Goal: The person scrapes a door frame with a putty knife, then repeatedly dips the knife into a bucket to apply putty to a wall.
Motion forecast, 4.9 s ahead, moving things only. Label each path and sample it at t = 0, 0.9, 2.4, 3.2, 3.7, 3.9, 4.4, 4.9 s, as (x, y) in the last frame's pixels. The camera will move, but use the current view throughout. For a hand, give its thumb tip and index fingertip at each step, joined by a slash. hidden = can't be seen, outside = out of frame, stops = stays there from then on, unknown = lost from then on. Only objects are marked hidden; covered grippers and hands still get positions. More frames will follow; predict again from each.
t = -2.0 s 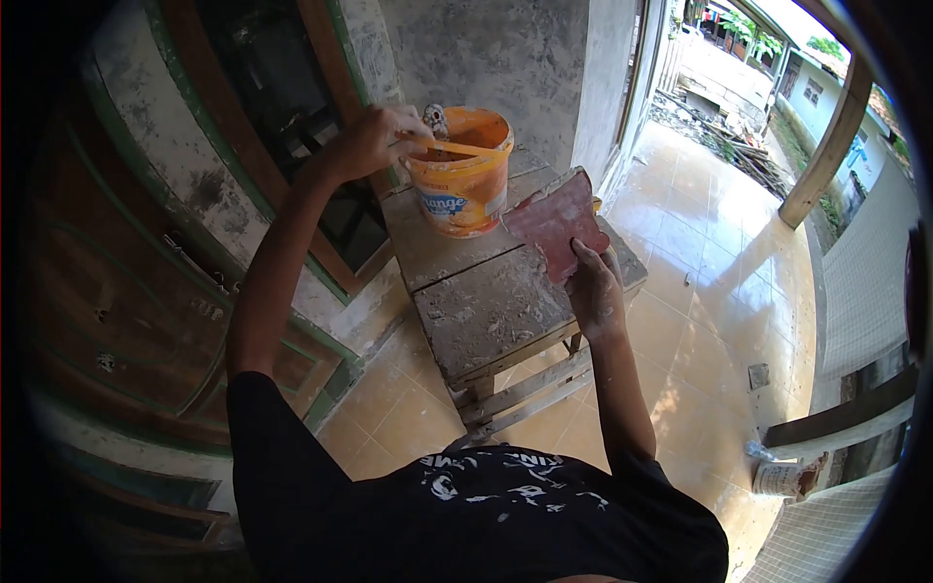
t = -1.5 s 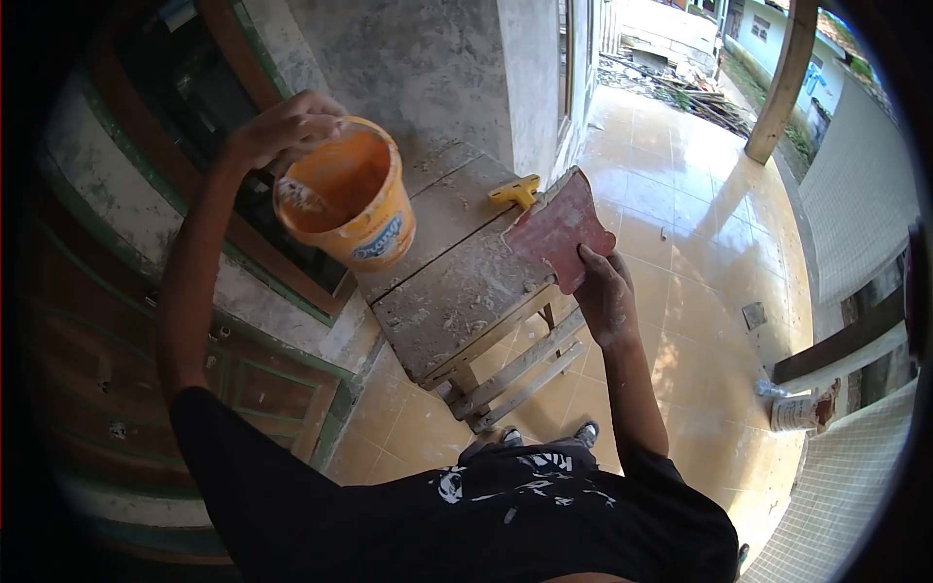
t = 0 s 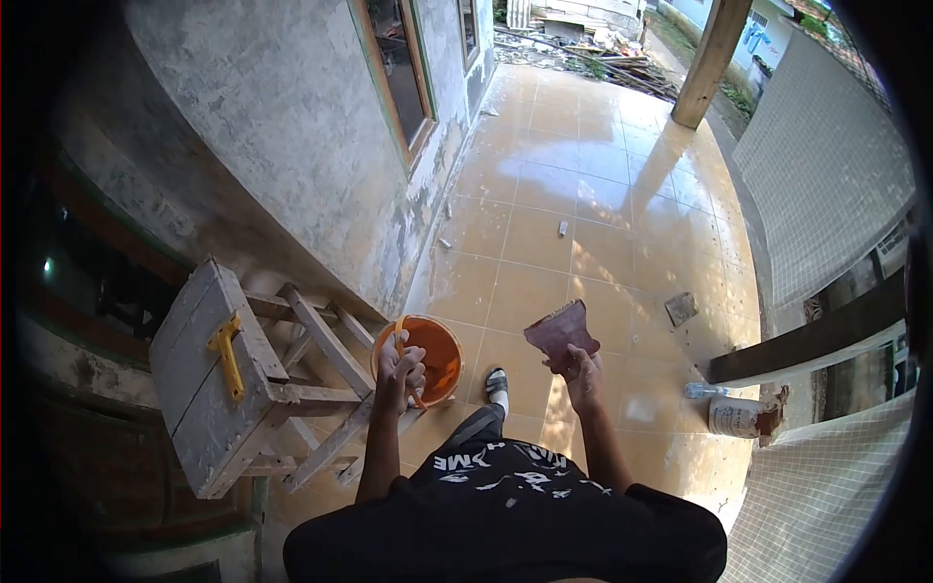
orange plastic bucket: (420, 360) (479, 162) (417, 217) (415, 219) (412, 217) (412, 218) (412, 214) (422, 205)
dark red putty scraper: (561, 334) (531, 148) (415, 209) (419, 220) (410, 190) (409, 205) (410, 195) (438, 201)
left hand: (421, 350)/(409, 338) (474, 162)/(463, 163) (414, 220)/(413, 225) (410, 222)/(410, 227) (407, 220)/(408, 224) (405, 221)/(409, 225) (406, 217)/(406, 222) (416, 207)/(417, 210)
right hand: (572, 346)/(570, 336) (544, 148)/(538, 152) (416, 208)/(416, 213) (421, 219)/(422, 221) (413, 189)/(412, 193) (415, 204)/(414, 207) (414, 194)/(413, 198) (447, 202)/(448, 203)

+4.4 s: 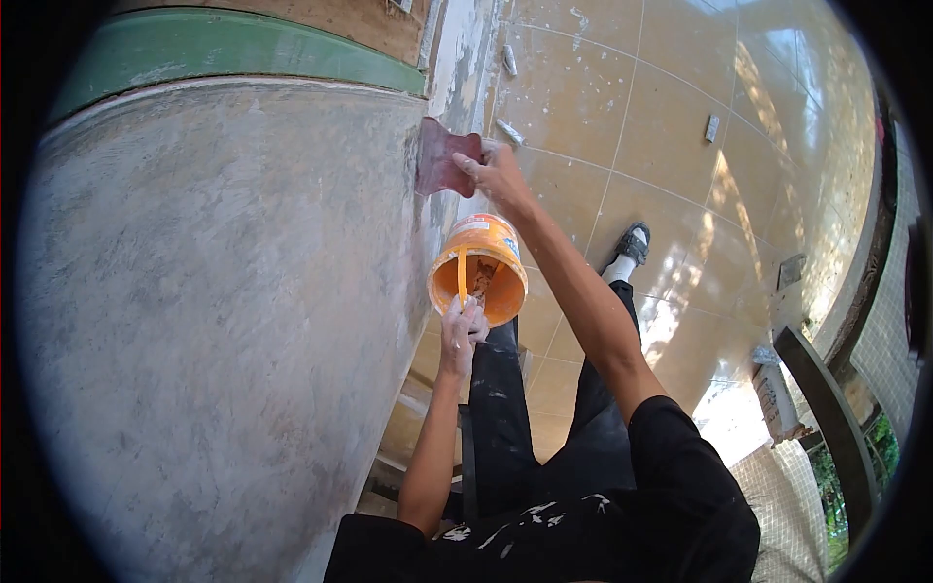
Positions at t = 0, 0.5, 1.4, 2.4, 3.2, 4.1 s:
orange plastic bucket: (478, 273) (507, 250) (507, 241) (508, 237) (493, 248) (530, 240)
dark red putty scraper: (448, 159) (555, 238) hidden (506, 220) (506, 238) (588, 244)
left hand: (469, 303)/(471, 315) (491, 272)/(496, 278) (497, 251)/(499, 261) (496, 252)/(495, 265) (470, 255)/(476, 265) (501, 249)/(506, 262)
right hand: (460, 156)/(457, 163) (587, 262)/(584, 250) (508, 259)/(508, 245) (495, 251)/(500, 251) (525, 266)/(522, 245) (615, 239)/(614, 239)

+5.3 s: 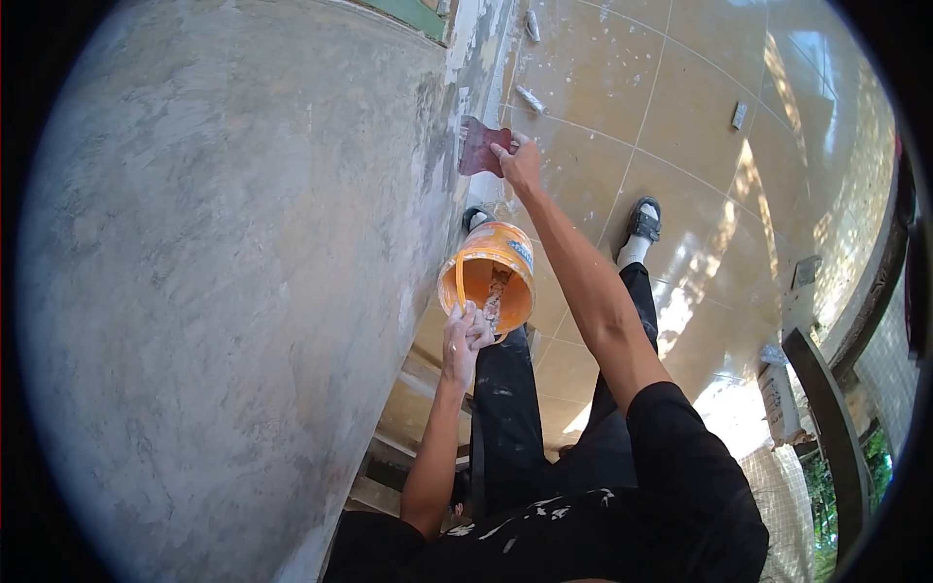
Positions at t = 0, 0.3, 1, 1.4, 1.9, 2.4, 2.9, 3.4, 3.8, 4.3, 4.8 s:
orange plastic bucket: (488, 280) (485, 275) (486, 268) (490, 263) (493, 261) (496, 259) (497, 231) (508, 229) (510, 216) (514, 213) (508, 221)
dark red putty scraper: (483, 147) (451, 163) (471, 117) (454, 87) (476, 108) (500, 101) (483, 76) (508, 72) (498, 76) (494, 62) (504, 80)
left hand: (467, 306)/(469, 320) (469, 304)/(470, 316) (470, 296)/(472, 310) (470, 296)/(474, 306) (476, 293)/(475, 303) (479, 290)/(478, 303) (479, 272)/(480, 281) (486, 268)/(488, 279) (495, 257)/(495, 269) (494, 254)/(498, 262) (489, 260)/(489, 271)
right hand: (488, 147)/(490, 140) (460, 166)/(459, 163) (482, 119)/(482, 117) (480, 85)/(473, 85) (486, 104)/(488, 106) (509, 102)/(506, 105) (482, 76)/(481, 81) (524, 74)/(517, 73) (511, 77)/(512, 78) (512, 60)/(507, 60) (509, 77)/(512, 77)

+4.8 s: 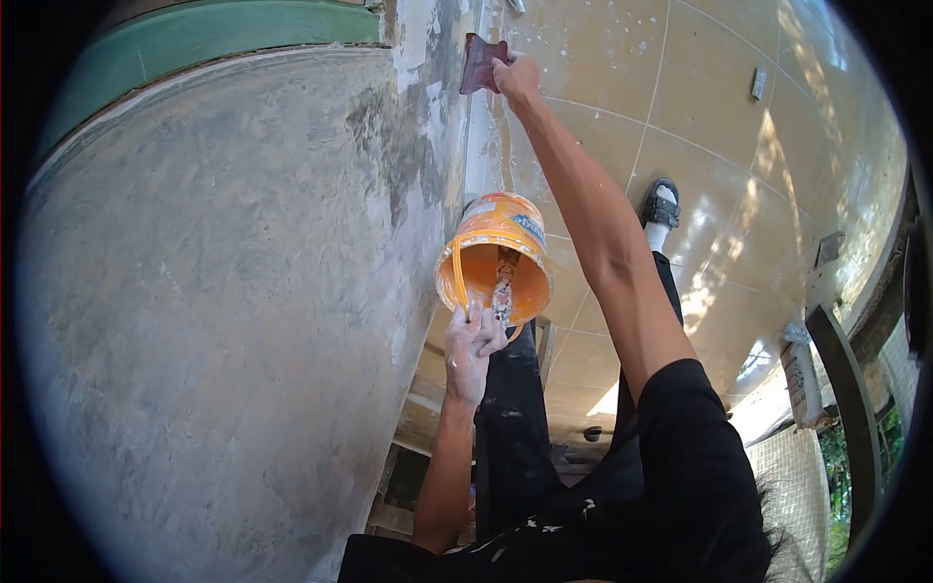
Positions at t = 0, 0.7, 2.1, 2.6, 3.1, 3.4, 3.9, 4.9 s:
orange plastic bucket: (494, 261) (488, 288) (448, 356) (455, 358) (496, 526) hidden hidden hidden
dark red putty scraper: (483, 66) (456, 149) (395, 202) (456, 110) (694, 269) hidden hidden hidden
left hand: (474, 315)/(476, 322) (457, 343)/(462, 351) (432, 415)/(432, 412) (436, 420)/(432, 415) (468, 556)/(478, 528) unknown
right hand: (488, 62)/(492, 61) (472, 142)/(465, 139) (404, 204)/(398, 201) (476, 107)/(475, 104) (719, 277)/(709, 271) unknown

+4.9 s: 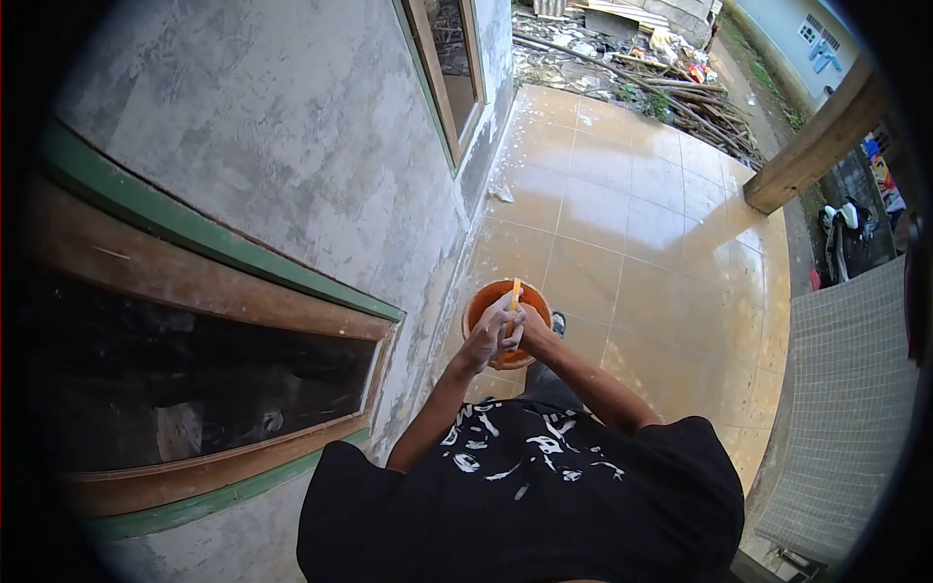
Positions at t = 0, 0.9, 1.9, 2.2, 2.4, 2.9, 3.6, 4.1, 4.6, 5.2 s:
orange plastic bucket: (507, 322) (541, 143) (531, 119) (545, 89) (542, 74) (526, 42) (533, 13) (539, 14) (524, 13) (514, 25)
dark red putty scraper: hidden hidden (564, 100) (571, 85) (567, 78) (561, 41) (550, 12) (548, 22) (527, 20) (506, 36)
left hand: (515, 310)/(525, 296) (538, 133)/(544, 137) (512, 114)/(516, 120) (526, 84)/(529, 90) (529, 69)/(530, 75) (520, 39)/(518, 42) (523, 10)/(523, 13) (529, 12)/(531, 15) (516, 11)/(518, 15) (506, 23)/(508, 26)
right hand: (497, 334)/(501, 324) (543, 161)/(540, 159) (573, 96)/(569, 101) (579, 82)/(573, 85) (576, 76)/(570, 79) (573, 40)/(569, 43) (560, 12)/(558, 13) (556, 20)/(554, 22) (534, 18)/(532, 21) (511, 33)/(508, 38)

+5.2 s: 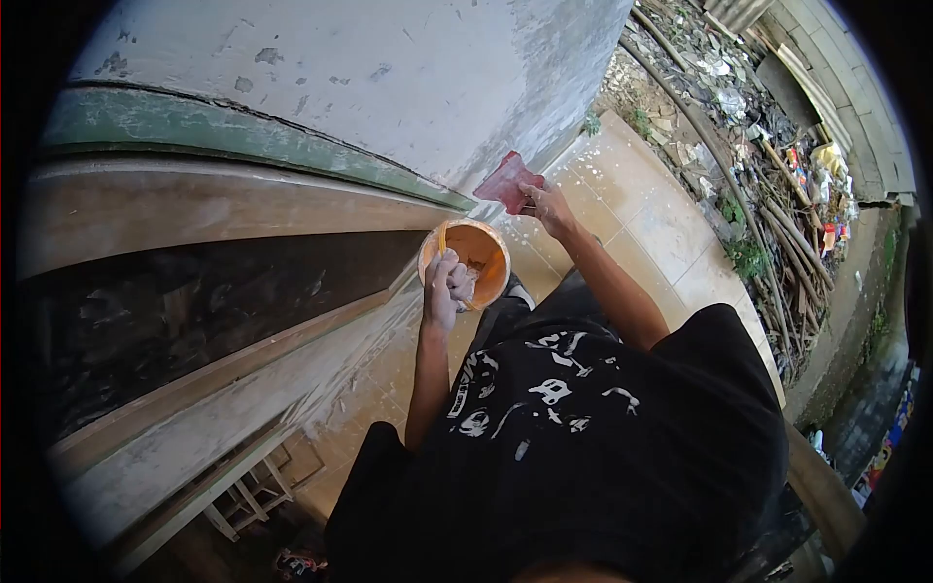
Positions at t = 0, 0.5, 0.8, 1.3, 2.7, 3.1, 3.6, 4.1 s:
orange plastic bucket: (466, 264) (447, 287) (448, 283) (447, 281) (447, 273) (443, 273) (443, 273) (437, 267)
dark red putty scraper: (509, 184) (484, 189) (481, 184) (487, 163) (484, 183) (484, 181) (485, 164) (485, 178)
left hand: (452, 253)/(444, 274) (438, 267)/(429, 290) (436, 268)/(431, 285) (436, 267)/(427, 285) (431, 261)/(424, 276) (426, 260)/(420, 276) stops
right hand: (521, 183)/(515, 183) (490, 185)/(490, 187) (484, 177)/(483, 180) (500, 166)/(499, 166) (494, 183)/(494, 185) (485, 176)/(485, 179) (498, 168)/(498, 166) (498, 182)/(492, 182)

